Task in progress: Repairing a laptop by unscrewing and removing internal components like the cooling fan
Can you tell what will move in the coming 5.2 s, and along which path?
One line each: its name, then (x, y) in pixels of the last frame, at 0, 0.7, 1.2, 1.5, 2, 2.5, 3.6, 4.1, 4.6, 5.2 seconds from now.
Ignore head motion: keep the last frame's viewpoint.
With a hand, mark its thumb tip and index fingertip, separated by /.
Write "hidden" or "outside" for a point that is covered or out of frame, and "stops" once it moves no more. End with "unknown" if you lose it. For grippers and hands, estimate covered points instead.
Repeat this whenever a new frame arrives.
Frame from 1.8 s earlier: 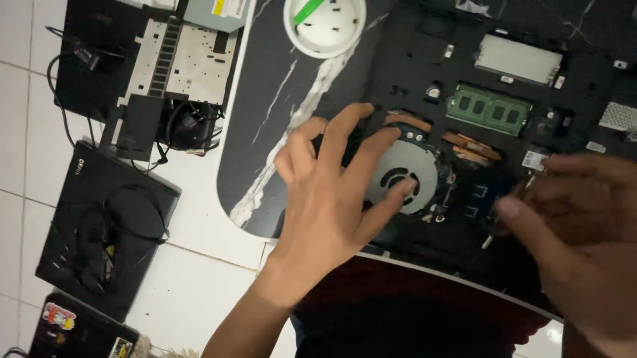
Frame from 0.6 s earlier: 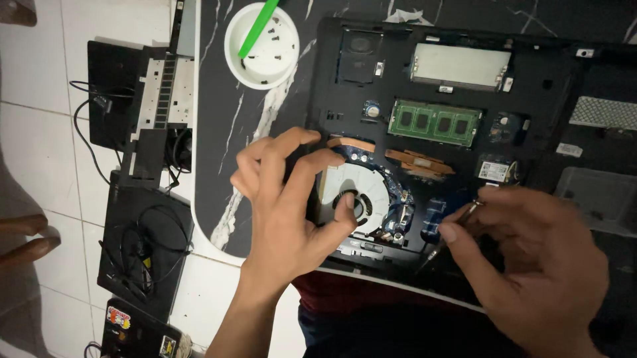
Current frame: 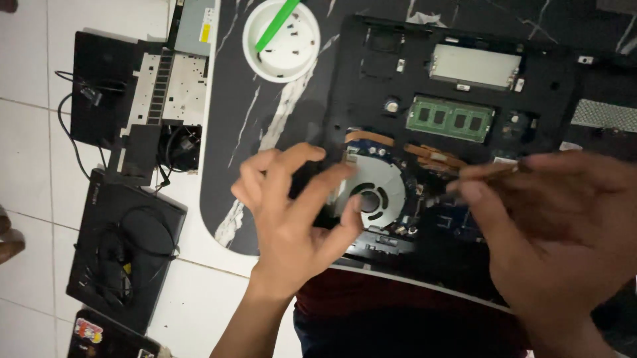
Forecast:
thin dark precision screwdriver: (483, 181) (406, 143) (388, 176) (381, 170) (391, 157) (370, 147) (380, 151) (374, 143) (379, 148) (372, 151)
left hand: (355, 191)/(354, 175) (341, 195)/(332, 179) (338, 193)/(330, 179) (335, 194)/(326, 180) (330, 194)/(329, 180) stops
right hand: (478, 180)/(529, 159) (404, 147)/(425, 137) (388, 188)/(373, 173) (380, 172)/(376, 173) (381, 156)/(393, 158) (344, 141)/(361, 144) (374, 151)/(385, 143) (366, 131)/(357, 137) (368, 140)/(377, 143) (359, 141)/(353, 137)

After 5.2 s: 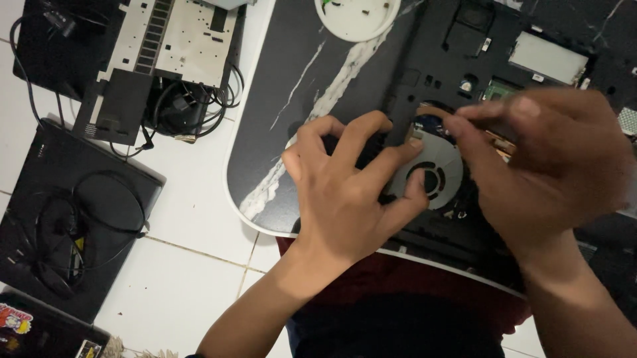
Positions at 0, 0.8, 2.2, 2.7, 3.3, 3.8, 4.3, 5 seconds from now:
thin dark precision screwdriver: (488, 119) (477, 124) (494, 120) (468, 134) (491, 137) (509, 139) hidden hidden
left hand: (415, 163)/(418, 148) (415, 162)/(414, 149) (428, 136)/(418, 144) (441, 116)/(445, 126) (448, 114)/(442, 135) (438, 129)/(444, 141) (451, 127)/(457, 137) (458, 108)/(447, 127)
right hand: (447, 113)/(504, 96) (455, 129)/(487, 90) (458, 125)/(525, 107) (456, 139)/(489, 131) (465, 124)/(541, 111) (473, 138)/(522, 121) (500, 129)/(545, 121) (491, 153)/(510, 140)

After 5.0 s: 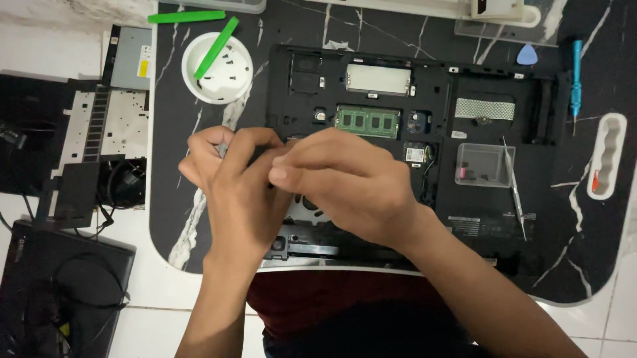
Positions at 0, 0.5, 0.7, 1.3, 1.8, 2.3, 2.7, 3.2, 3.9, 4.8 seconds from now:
thin dark precision screwdriver: hidden hidden hidden hidden (298, 149) (314, 149) (325, 156) (330, 135) (486, 231) (492, 257)
left hand: (285, 144)/(290, 158) (300, 145)/(294, 153) (300, 151)/(292, 162) (295, 149)/(289, 154) (301, 144)/(290, 151) (299, 151)/(294, 148) (302, 146)/(285, 154) (300, 143)/(288, 150) (437, 321)/(352, 312) (389, 334)/(386, 324)
right hand: (285, 178)/(277, 169) (307, 165)/(301, 153) (308, 168)/(298, 163) (303, 164)/(294, 161) (304, 152)/(302, 145) (306, 147)/(312, 141) (301, 152)/(300, 142) (318, 135)/(333, 123) (573, 197)/(574, 157) (520, 241)/(535, 254)

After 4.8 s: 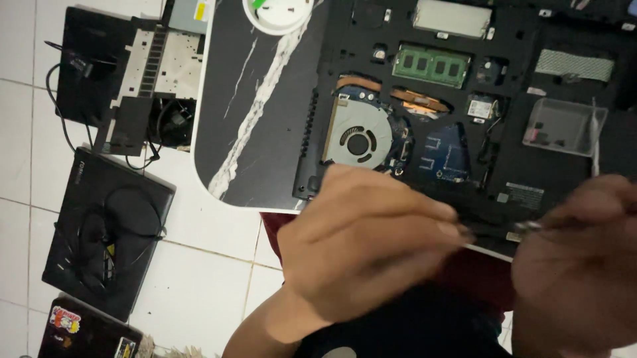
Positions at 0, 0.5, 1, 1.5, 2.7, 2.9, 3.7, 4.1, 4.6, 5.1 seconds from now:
thin dark precision screwdriver: (557, 225) (485, 214) (491, 233) (487, 225) (476, 219) (473, 223) (467, 225) (471, 228) (474, 221) (486, 215)
left hand: (456, 241)/(454, 229) (423, 196)/(415, 195) (430, 202)/(427, 198) (421, 204)/(411, 205) (411, 220)/(415, 202) (413, 219)/(414, 202) (415, 222)/(414, 205) (415, 222)/(414, 206) (409, 222)/(418, 205) (407, 223)/(418, 205)
right hand: (599, 209)/(615, 226) (476, 214)/(493, 207) (483, 253)/(485, 229) (490, 238)/(482, 217) (447, 215)/(468, 219) (446, 234)/(471, 233) (440, 215)/(440, 209) (451, 221)/(446, 208) (452, 222)/(473, 212) (457, 214)/(479, 194)

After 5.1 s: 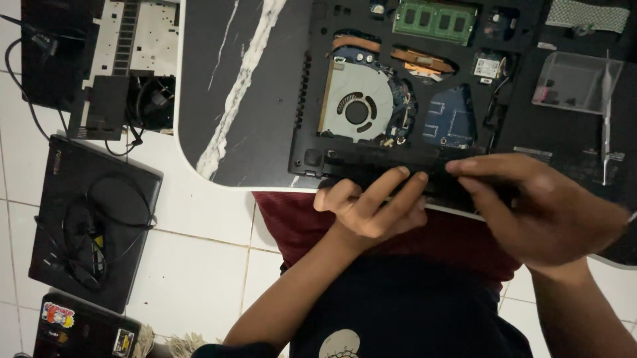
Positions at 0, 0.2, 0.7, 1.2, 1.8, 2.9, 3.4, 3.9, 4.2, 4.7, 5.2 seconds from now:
thin dark precision screwdriver: (498, 183) (553, 164) (626, 199) (599, 215) (604, 198) outside outside outside outside outside outside
left hand: (413, 196)/(424, 177) (423, 192)/(420, 175) (437, 194)/(429, 158) (424, 165)/(426, 147) (428, 172)/(432, 151) (579, 196)/(592, 182) (567, 196)/(585, 186) (572, 196)/(588, 184) (571, 194)/(591, 184) (568, 196)/(587, 185) (567, 198)/(585, 185)
right hand: (465, 184)/(492, 160) (510, 157)/(533, 154) (634, 209)/(624, 185) (607, 220)/(574, 210) (606, 199)/(604, 182) outside outside outside outside (636, 240)/outside (631, 248)/outside

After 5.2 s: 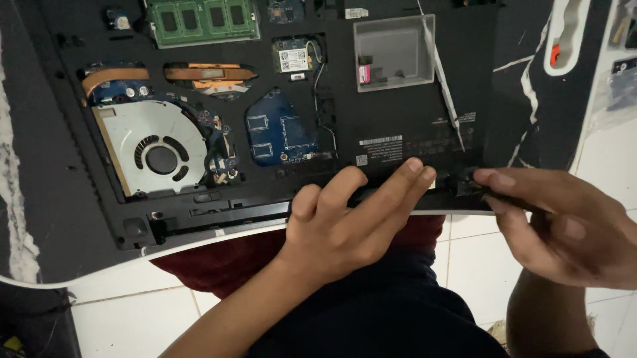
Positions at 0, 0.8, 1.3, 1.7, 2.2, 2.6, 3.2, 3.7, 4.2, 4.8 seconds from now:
thin dark precision screwdriver: (523, 204) (523, 200) (527, 207) (526, 209) (536, 214) (529, 210) (570, 200) (525, 202) (522, 201) (529, 219)
right hand: (501, 210)/(518, 179) (495, 198)/(545, 194) (487, 186)/(534, 199) (478, 183)/(559, 217) (481, 185)/(586, 226) (489, 188)/(589, 209) (534, 175)/(618, 207) (494, 198)/(528, 181) (492, 198)/(502, 180) (492, 203)/(560, 224)

